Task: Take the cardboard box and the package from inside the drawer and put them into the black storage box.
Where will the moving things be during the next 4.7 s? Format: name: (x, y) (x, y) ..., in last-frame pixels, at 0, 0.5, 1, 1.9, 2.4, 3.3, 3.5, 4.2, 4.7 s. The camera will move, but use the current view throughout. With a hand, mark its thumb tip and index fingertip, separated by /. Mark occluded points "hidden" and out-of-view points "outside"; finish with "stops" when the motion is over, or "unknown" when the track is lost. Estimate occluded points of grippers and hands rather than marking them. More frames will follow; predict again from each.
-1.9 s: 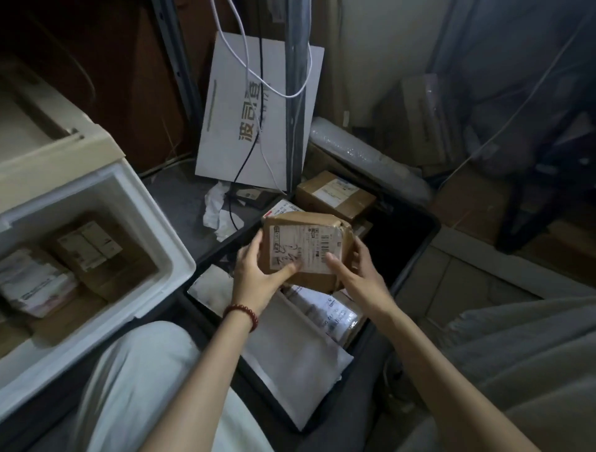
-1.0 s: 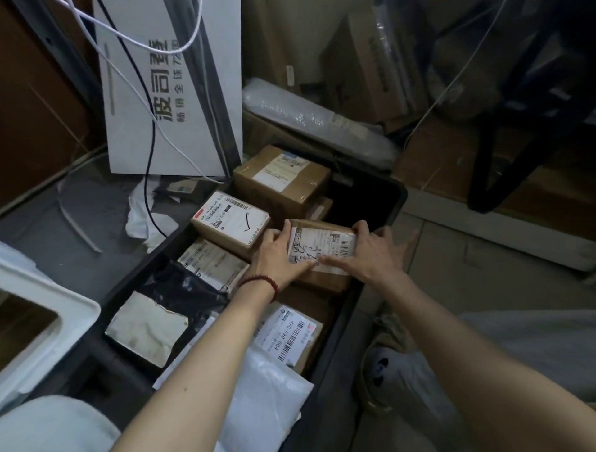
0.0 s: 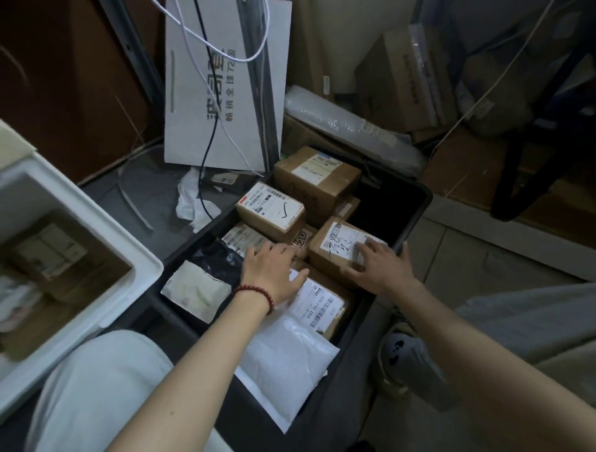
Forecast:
small cardboard box with red-printed white tape: (13, 303) (13, 303) (13, 303) (13, 303) outside outside outside (118, 272) (218, 256)
left hand: (308, 265)/(297, 242) (189, 265)/(176, 250) (4, 363)/outside outside (10, 315)/outside outside outside (142, 309)/(73, 290) (236, 308)/(197, 263)
right hand: (341, 264)/(355, 241) (196, 269)/(211, 234) (40, 332)/(74, 284) (22, 326)/(26, 277) outside/(17, 263) outside/(11, 293) outside/(27, 298) (165, 309)/(173, 243) (232, 319)/(251, 234)

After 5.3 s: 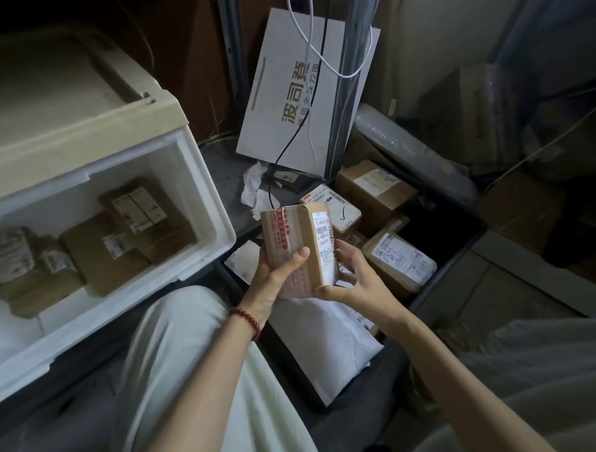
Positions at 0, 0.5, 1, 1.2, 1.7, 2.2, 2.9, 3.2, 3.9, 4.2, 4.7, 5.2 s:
small cardboard box with red-printed white tape: (299, 250) (304, 247) (320, 250) (318, 256) (319, 247) (321, 256) (324, 261) (345, 256) (441, 209) (445, 215) (444, 223) (434, 229)
left hand: (312, 255)/(295, 236) (306, 254)/(279, 235) (314, 262)/(286, 235) (320, 276)/(298, 243) (311, 257)/(297, 232) (302, 248)/(298, 227) (303, 249)/(287, 242) (321, 256)/(306, 243) (425, 216)/(407, 185) (429, 219)/(423, 188) (428, 232)/(452, 196) (429, 233)/(432, 218)
right hand: (313, 289)/(330, 238) (334, 262)/(339, 230) (340, 254)/(340, 237) (340, 261)/(347, 236) (349, 255)/(352, 237) (341, 252)/(332, 251) (373, 247)/(356, 248) (369, 254)/(383, 242) (441, 219)/(481, 196) (444, 244)/(474, 206) (436, 242)/(463, 210) (438, 240)/(448, 216)

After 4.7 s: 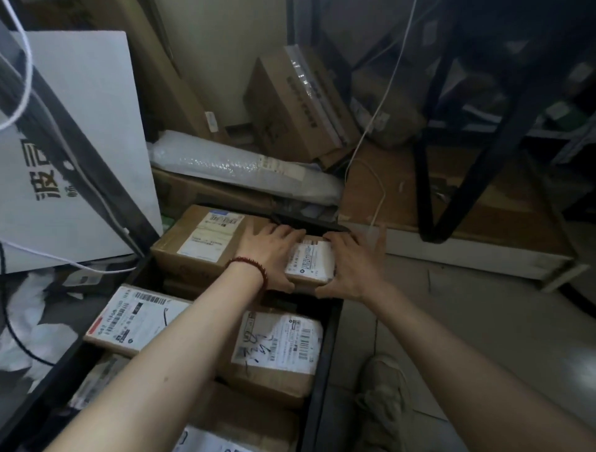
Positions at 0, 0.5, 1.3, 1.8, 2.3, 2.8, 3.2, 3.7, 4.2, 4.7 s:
small cardboard box with red-printed white tape: (308, 262) (302, 274) (306, 302) stops
left hand: (296, 281)/(303, 221) (299, 282)/(295, 256) outside outside unknown
right hand: (310, 291)/(324, 231) (311, 286)/(311, 247) outside/(54, 382) outside outside outside outside outside outside unknown

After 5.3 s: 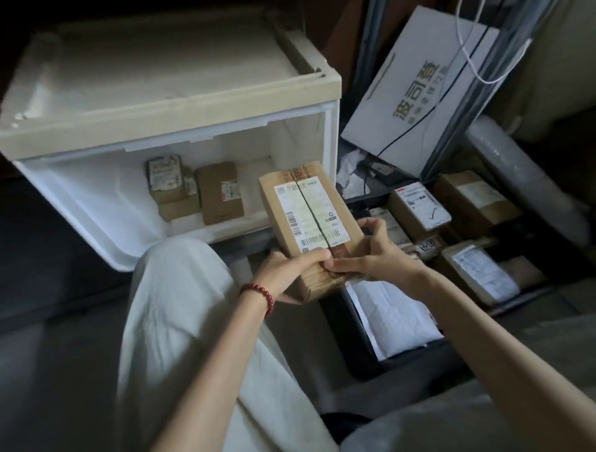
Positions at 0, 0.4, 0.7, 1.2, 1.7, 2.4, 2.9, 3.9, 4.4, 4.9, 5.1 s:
long cardboard box with split label: (312, 226) (355, 213) (372, 215) (382, 214) (387, 208) (390, 222) (394, 222) (401, 227) (399, 232) (458, 248) (498, 249)
left hand: (327, 253)/(316, 257) (359, 225)/(345, 229) (373, 230)/(352, 222) (372, 222)/(357, 211) (379, 213)/(381, 223) (383, 233)/(364, 214) (380, 234)/(364, 210) (377, 223)/(387, 209) (391, 233)/(376, 223) (446, 244)/(427, 221) (482, 246)/(468, 218)
right hand: (330, 267)/(352, 227) (364, 255)/(393, 212) (372, 254)/(406, 219) (367, 245)/(406, 222) (393, 240)/(402, 215) (408, 226)/(409, 218) (436, 218)/(425, 218) (414, 229)/(429, 216) (432, 234)/(427, 225) (479, 256)/(481, 253) (506, 264)/(525, 260)

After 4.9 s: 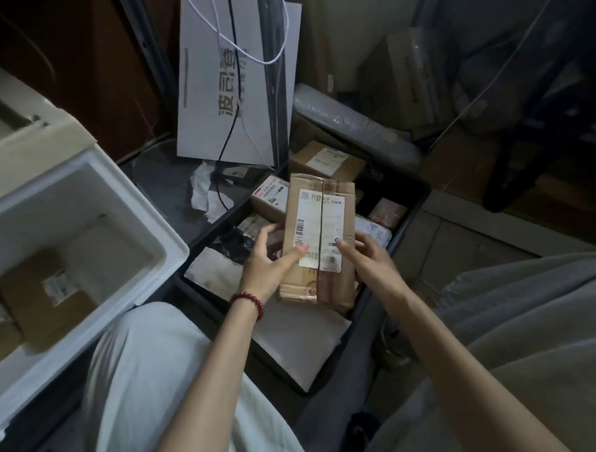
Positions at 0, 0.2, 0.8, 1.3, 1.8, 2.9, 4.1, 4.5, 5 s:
long cardboard box with split label: (319, 240) (351, 222) (380, 200) (387, 198) stops
flat cardboard box with small label: (45, 298) (45, 298) (45, 298) (45, 298) (45, 298) (45, 298) (38, 293) (24, 296) (45, 332)
left hand: (307, 242)/(284, 224) (340, 223)/(319, 199) (372, 199)/(356, 184) (382, 200)/(370, 180) (359, 199)/(345, 182) (16, 354)/outside (35, 305)/(39, 320) (25, 315)/(11, 328) (30, 355)/(44, 358)
right hand: (338, 238)/(342, 230) (365, 230)/(378, 215) (383, 200)/(410, 188) (391, 196)/(412, 190) (371, 199)/(385, 187) (50, 315)/(68, 286) (39, 304)/(78, 283) (34, 309)/(61, 281) (56, 346)/(93, 302)

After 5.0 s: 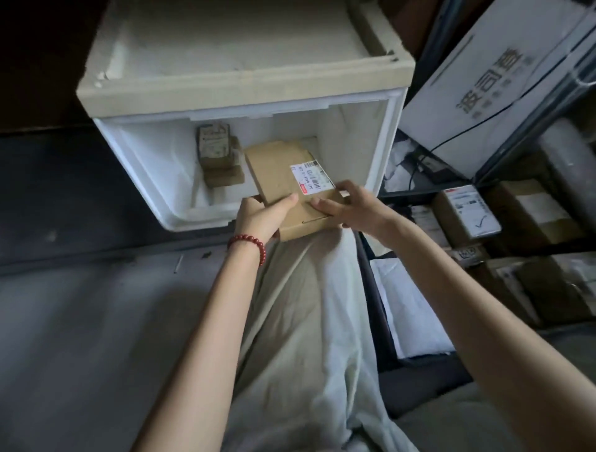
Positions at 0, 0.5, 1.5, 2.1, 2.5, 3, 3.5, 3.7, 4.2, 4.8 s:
flat cardboard box with small label: (293, 186) (375, 193) (370, 216) (385, 227) (374, 222) (366, 237) (386, 247) (402, 242) (436, 224) (434, 229)
left hand: (302, 193)/(290, 200) (375, 214)/(337, 193) (379, 239)/(369, 211) (368, 233)/(360, 207) (376, 244)/(344, 210) (394, 255)/(377, 234) (382, 246)/(367, 225) (398, 246)/(376, 206) (440, 245)/(418, 207) (438, 244)/(419, 215)
right hand: (309, 198)/(325, 188) (371, 234)/(393, 218) (387, 229)/(369, 226) (384, 244)/(394, 234) (401, 234)/(401, 224) (377, 249)/(371, 229) (400, 254)/(412, 242) (417, 256)/(427, 238) (456, 231)/(461, 215) (450, 238)/(455, 222)

